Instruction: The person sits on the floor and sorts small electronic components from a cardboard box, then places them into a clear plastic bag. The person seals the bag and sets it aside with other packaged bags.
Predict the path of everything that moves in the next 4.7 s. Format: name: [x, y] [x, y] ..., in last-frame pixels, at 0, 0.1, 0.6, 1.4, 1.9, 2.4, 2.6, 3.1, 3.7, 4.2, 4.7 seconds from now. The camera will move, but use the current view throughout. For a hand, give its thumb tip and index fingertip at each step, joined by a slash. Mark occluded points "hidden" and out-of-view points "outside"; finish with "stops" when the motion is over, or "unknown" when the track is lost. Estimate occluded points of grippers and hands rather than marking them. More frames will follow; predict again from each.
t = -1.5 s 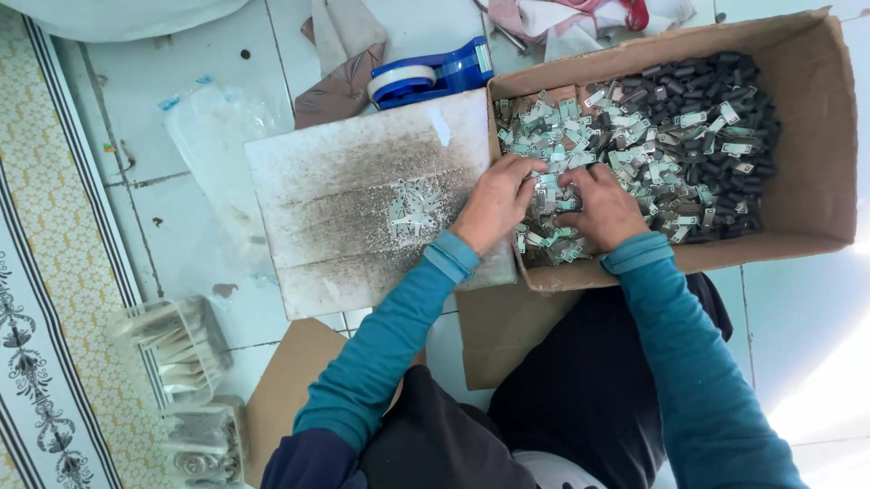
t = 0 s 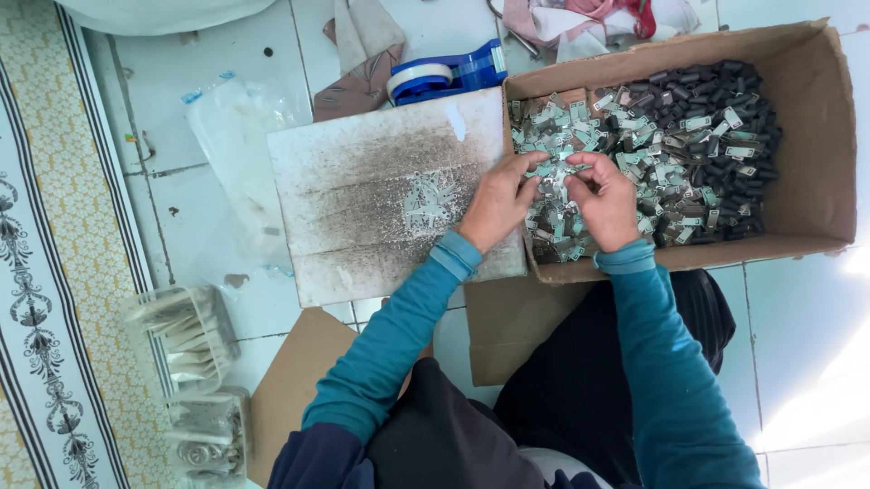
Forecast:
clear plastic bag: hidden hidden hidden [224, 237] [210, 237] [122, 308] [95, 338] [297, 311] [141, 473] [122, 394] [349, 324]
bunch of small green circuit boards: [555, 170] [554, 168] [455, 201] hidden hidden hidden hidden hidden hidden hidden hidden
left hand: [535, 180]/[547, 155] [535, 180]/[546, 152] [443, 193]/[445, 170] [261, 239]/[228, 230] [236, 230]/[237, 230] [170, 265]/[180, 264] [145, 276]/[161, 280] [306, 311]/[229, 245] [124, 395]/[146, 369] outside [352, 266]/[333, 206]
right hand: [570, 179]/[567, 159] [564, 180]/[563, 158] [467, 206]/[462, 179] [264, 246]/[252, 249] [268, 243]/[256, 249] [286, 215]/[274, 214] [287, 229]/[286, 231] [363, 209]/[359, 212] [349, 292]/[313, 258] [375, 284]/[372, 272] [387, 236]/[408, 248]

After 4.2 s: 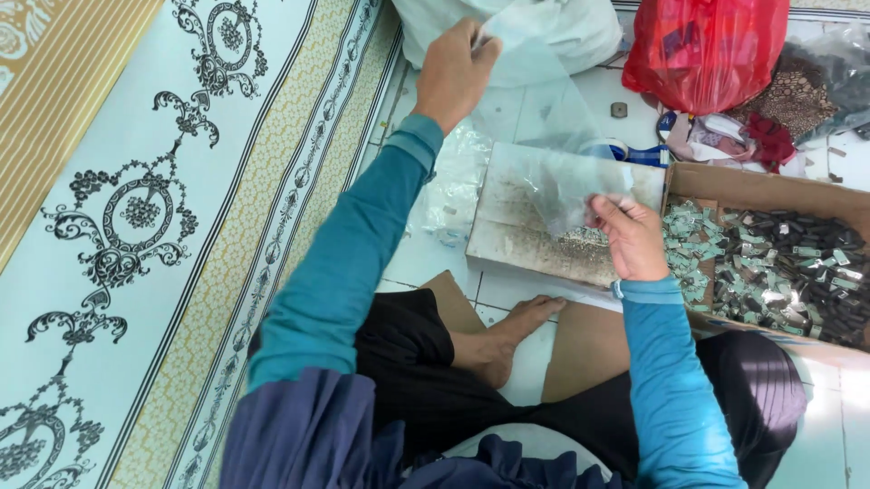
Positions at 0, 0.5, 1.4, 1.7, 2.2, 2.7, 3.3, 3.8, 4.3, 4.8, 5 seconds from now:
clear plastic bag: [551, 129] [581, 209] [538, 119] [539, 162] [585, 146] [601, 141] [616, 146] [614, 132] [593, 143] [604, 144] [625, 64]
left hand: [494, 42]/[471, 60] [553, 211]/[557, 172] [532, 132]/[555, 129] [497, 146]/[486, 144] [578, 170]/[574, 141] [581, 164]/[582, 134] [602, 177]/[608, 141] [572, 144]/[583, 159] [554, 157]/[572, 151] [566, 166]/[585, 158] [573, 116]/[600, 101]
right hand: [596, 202]/[593, 197] [598, 190]/[603, 207] [590, 189]/[562, 191] [587, 200]/[595, 188] [570, 176]/[591, 150] [593, 173]/[606, 153] [605, 155]/[615, 126] [619, 165]/[627, 138] [590, 226]/[594, 221] [620, 143]/[630, 136] [623, 177]/[629, 172]

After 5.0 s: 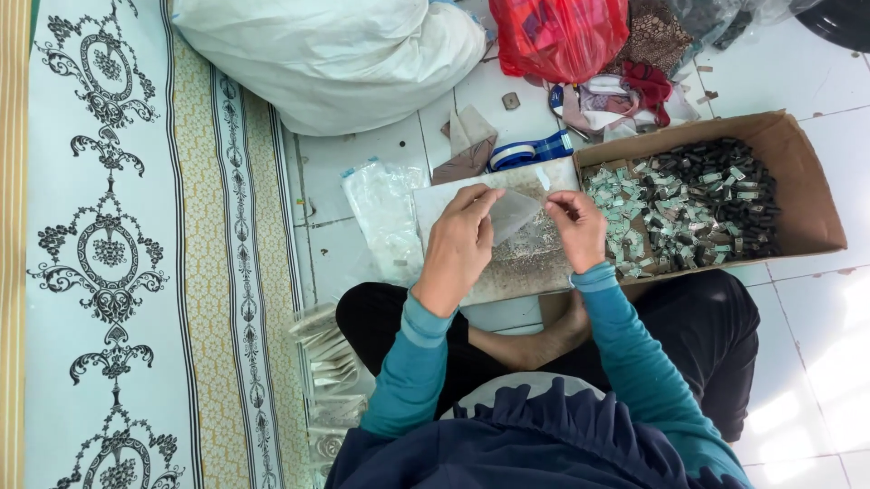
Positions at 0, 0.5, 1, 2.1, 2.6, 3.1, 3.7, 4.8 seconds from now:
clear plastic bag: [514, 217] [509, 239] [519, 235] [506, 242] [516, 231] [515, 217] [492, 215] [471, 205]
left hand: [482, 213]/[500, 189] [482, 243]/[491, 222] [493, 247]/[504, 225] [492, 238]/[502, 207] [501, 223]/[510, 199] [487, 210]/[504, 190] [469, 212]/[480, 189] [442, 216]/[455, 185]
right hand: [545, 204]/[549, 197] [534, 245]/[538, 236] [555, 226]/[555, 217] [559, 237]/[556, 231] [550, 213]/[542, 210] [540, 213]/[540, 196] [577, 259]/[571, 247] [554, 216]/[551, 207]

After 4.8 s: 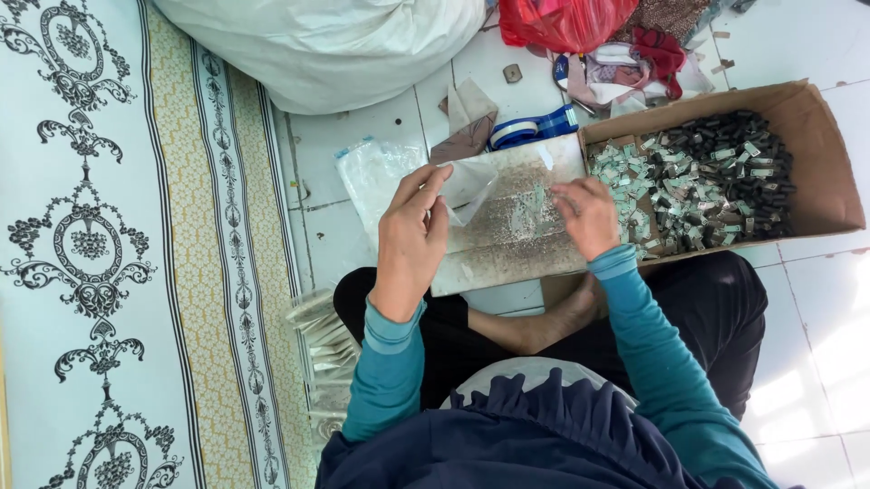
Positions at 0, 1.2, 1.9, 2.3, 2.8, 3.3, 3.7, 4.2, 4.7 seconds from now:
clear plastic bag: [466, 190] [475, 198] [497, 207] [496, 223] [496, 225] [498, 229] [498, 230] [503, 230] [493, 204]
left hand: [435, 202]/[449, 169] [447, 204]/[458, 168] [470, 213]/[482, 180] [473, 221]/[485, 191] [475, 222]/[485, 193] [474, 224]/[486, 195] [475, 226]/[487, 198] [478, 222]/[490, 193] [464, 212]/[472, 175]
right hand: [556, 197]/[553, 188] [545, 187]/[544, 176] [553, 211]/[547, 200] [546, 213]/[550, 203] [543, 213]/[546, 207] [541, 210]/[545, 199] [541, 205]/[545, 197] [519, 205]/[507, 196] [538, 200]/[536, 191]

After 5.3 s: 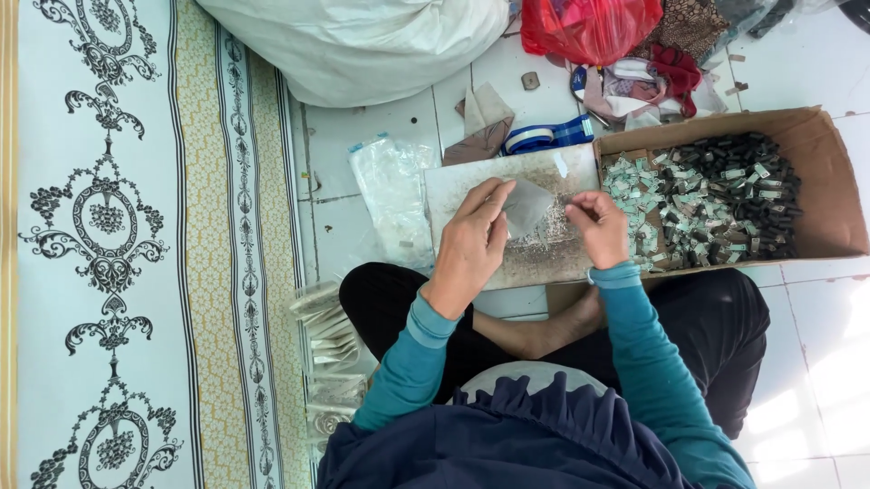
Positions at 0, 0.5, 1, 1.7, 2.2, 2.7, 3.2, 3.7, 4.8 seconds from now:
clear plastic bag: [526, 208] [527, 210] [523, 220] [525, 214] [527, 206] [522, 214] [519, 212] [515, 224] [520, 211]
right hand: [564, 208]/[569, 200] [563, 184]/[563, 177] [544, 234]/[551, 224] [546, 198]/[542, 187] [542, 212]/[545, 202] [544, 209]/[544, 200] [538, 192]/[544, 186] [536, 233]/[534, 226] [562, 177]/[558, 165]

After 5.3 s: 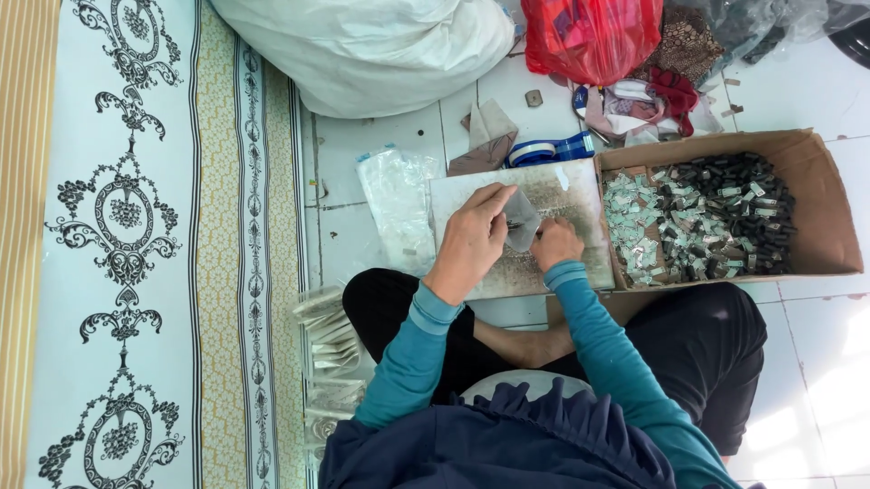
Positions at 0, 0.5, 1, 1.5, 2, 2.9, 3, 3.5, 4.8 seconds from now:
clear plastic bag: [521, 221] [517, 215] [508, 198] [511, 195] [507, 215] [512, 258] [511, 256] [506, 234] [502, 224]
left hand: [500, 212]/[514, 183] [496, 207]/[510, 180] [476, 202]/[487, 166] [460, 194]/[464, 165] [430, 217]/[434, 196] [506, 277]/[517, 255] [485, 286]/[508, 270] [486, 262]/[478, 232] [507, 261]/[506, 235]
right hand: [535, 236]/[540, 234] [577, 199]/[573, 193] [548, 220]/[540, 193] [504, 219]/[508, 206] [507, 211]/[507, 202] [531, 283]/[526, 273] [533, 279]/[530, 274] [538, 251]/[543, 234] [511, 245]/[503, 226]

